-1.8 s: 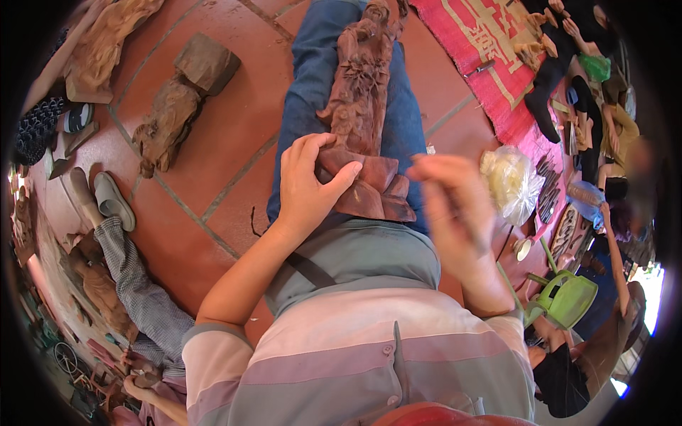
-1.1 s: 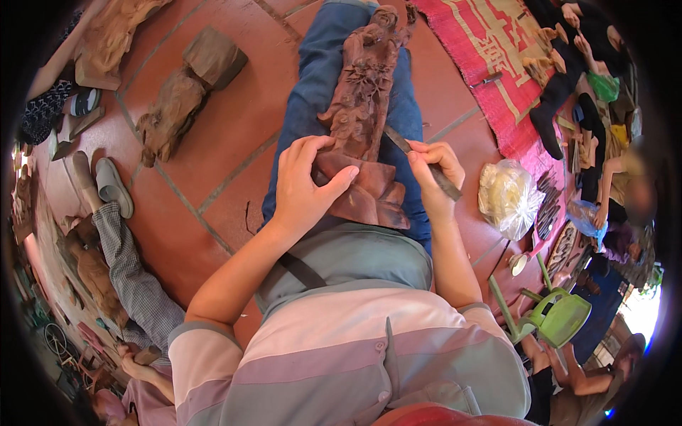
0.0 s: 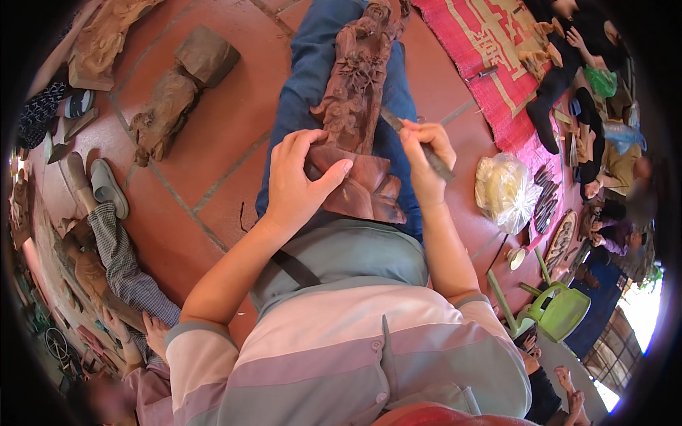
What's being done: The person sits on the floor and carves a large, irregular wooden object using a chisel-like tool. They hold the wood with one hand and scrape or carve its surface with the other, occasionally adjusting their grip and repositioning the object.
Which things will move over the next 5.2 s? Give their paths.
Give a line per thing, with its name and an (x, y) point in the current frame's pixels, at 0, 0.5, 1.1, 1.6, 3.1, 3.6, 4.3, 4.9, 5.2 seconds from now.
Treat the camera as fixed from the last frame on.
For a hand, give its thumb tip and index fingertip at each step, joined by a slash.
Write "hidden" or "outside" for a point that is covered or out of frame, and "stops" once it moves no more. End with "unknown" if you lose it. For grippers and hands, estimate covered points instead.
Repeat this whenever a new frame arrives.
flat metal carving chisel: (417, 144) (420, 161) (430, 160) (425, 142) (427, 160) (413, 169) (422, 173) (463, 167) (408, 172)
right hand: (404, 139)/(409, 145) (404, 149)/(410, 153) (422, 142)/(424, 153) (416, 133)/(419, 141) (411, 146)/(416, 154) (401, 153)/(407, 157) (412, 160)/(415, 167) (465, 162)/(465, 174) (393, 160)/(406, 164)

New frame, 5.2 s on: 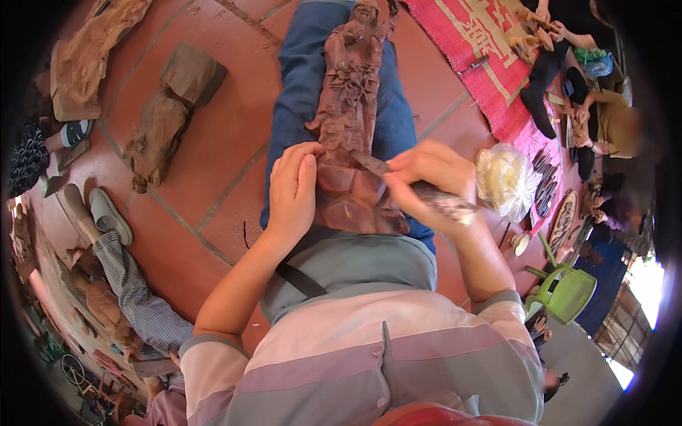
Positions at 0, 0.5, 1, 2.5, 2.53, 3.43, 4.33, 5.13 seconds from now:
reddish-brown carved wooden statue: (350, 115) (349, 119) (352, 122) (361, 112) (361, 114) (358, 113) (365, 115) (372, 114)
flat metal carving chisel: (410, 186) (391, 189) (391, 193) hidden hidden hidden hidden hidden
left hand: (311, 157)/(320, 150) (312, 158)/(321, 150) (318, 158)/(325, 149) (333, 198)/(334, 169) (330, 198)/(334, 169) (340, 201)/(339, 170) (348, 205)/(351, 170) (351, 199)/(357, 168)
right hand: (395, 176)/(408, 179) (371, 175)/(386, 180) (373, 178)/(383, 179) (285, 264)/(303, 237) (281, 262)/(301, 238) (299, 269)/(313, 249) (316, 267)/(329, 251) (317, 258)/(333, 244)

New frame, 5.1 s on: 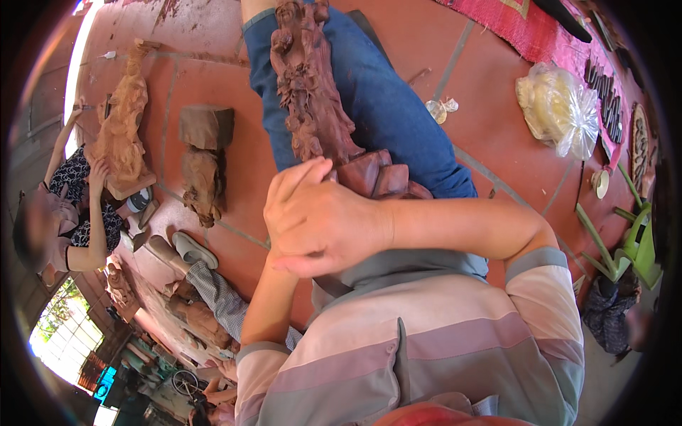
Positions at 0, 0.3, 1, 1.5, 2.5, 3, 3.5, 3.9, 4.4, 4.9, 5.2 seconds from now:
flat metal carving chisel: hidden hidden hidden hidden hidden hidden hidden hidden hidden (381, 102) (487, 91)
left hand: (330, 201)/(330, 169) (329, 204)/(326, 175) (329, 207)/(327, 175) (328, 206)/(327, 177) (327, 200)/(323, 170) (331, 202)/(330, 175) (325, 205)/(324, 179) (314, 193)/(318, 174) (310, 197)/(317, 178) (290, 148)/(286, 130) (265, 140)/(272, 122)
right hand: (282, 270)/(306, 252) (282, 275)/(304, 258) (277, 261)/(295, 248) (285, 268)/(304, 257) (272, 271)/(297, 251) (285, 268)/(313, 251) (279, 280)/(311, 259) (270, 267)/(300, 248) (259, 258)/(285, 243) (363, 122)/(342, 128) (499, 80)/(478, 69)

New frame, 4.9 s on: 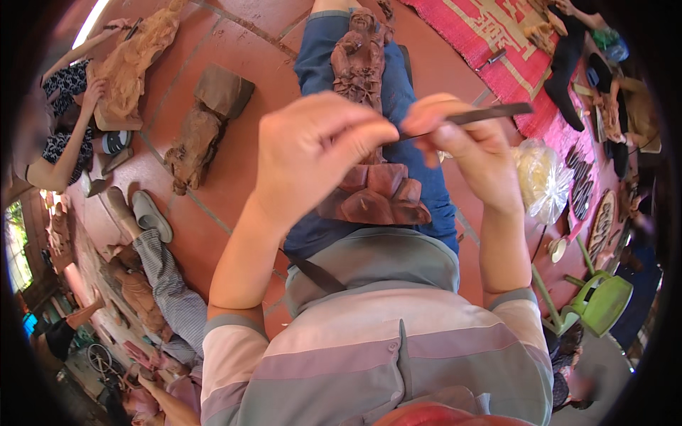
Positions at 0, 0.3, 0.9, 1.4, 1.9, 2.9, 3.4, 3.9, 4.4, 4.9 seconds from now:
reddish-brown carved wooden statue: (362, 112) (362, 112) (362, 117) (357, 119) (356, 117) (349, 115) (362, 140) (369, 131) (388, 106) (395, 96)
flat metal carving chisel: (464, 118) (502, 144) (460, 131) (420, 138) (452, 136) (392, 157) (368, 196) (528, 106) (502, 94) (471, 92)
left hand: (367, 123)/(368, 108) (308, 116)/(313, 105) (312, 133)/(324, 134) (318, 125)/(329, 127) (326, 186)/(311, 154) (297, 200)/(296, 176) (233, 166)/(248, 149) (271, 130)/(275, 123) (295, 95)/(297, 99) (320, 68)/(321, 76)
right hand: (446, 126)/(424, 125) (513, 139)/(500, 127) (463, 103)/(449, 120) (413, 107)/(389, 118) (445, 119)/(430, 131) (383, 162)/(366, 164) (356, 194)/(329, 188) (522, 91)/(508, 84) (469, 82)/(467, 79) (453, 95)/(457, 89)

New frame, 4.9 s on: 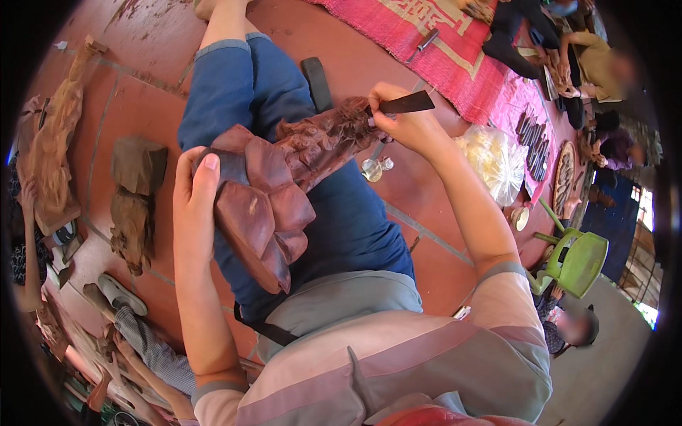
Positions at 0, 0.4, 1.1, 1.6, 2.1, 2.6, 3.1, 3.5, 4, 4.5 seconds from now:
reddish-brown carved wooden statue: (304, 160) (330, 139) (328, 139) (327, 136) (327, 134) (323, 140) (328, 132) (343, 131) (343, 131) hidden
flat metal carving chisel: (399, 106) (429, 97) (431, 94) (414, 96) (444, 83) (405, 112) (432, 131) (426, 114) (447, 99) (445, 97)
left hand: (209, 155)/(216, 152) (239, 121)/(242, 124) (228, 122)/(232, 122) (229, 116)/(237, 119) (227, 117)/(236, 122) (290, 194)/(213, 145) (282, 162)/(229, 104) (295, 164)/(243, 111) (298, 166)/(249, 108) unknown
right hand: (378, 115)/(381, 106) (400, 110)/(399, 106) (402, 105)/(407, 102) (392, 108)/(395, 102) (413, 78)/(414, 74) (390, 95)/(381, 90) (413, 115)/(402, 108) (402, 121)/(403, 116) (413, 111)/(418, 110) (414, 111)/(425, 109)

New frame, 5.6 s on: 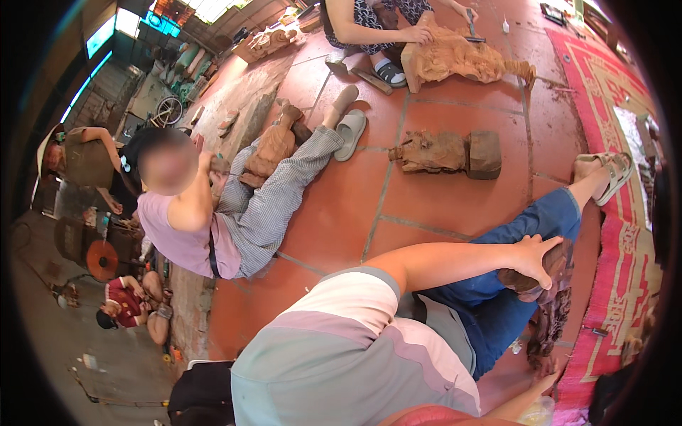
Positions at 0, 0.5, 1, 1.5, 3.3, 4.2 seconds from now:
reddish-brown carved wooden statue: (548, 298) (548, 287) (513, 287) (482, 214) (463, 194) (457, 198)
flat metal carving chisel: hidden hidden (568, 401) (607, 320) hidden (532, 271)
left hand: (535, 291)/(547, 236) (530, 259)/(538, 229) (408, 213)/(440, 185) (309, 151)/(347, 136) (401, 158)/(399, 121) (397, 180)/(387, 129)
right hand: (558, 367)/(556, 357) (575, 364)/(572, 348) (582, 393)/(580, 371) (612, 303)/(597, 278) (521, 247)/(507, 238) (544, 261)/(529, 256)

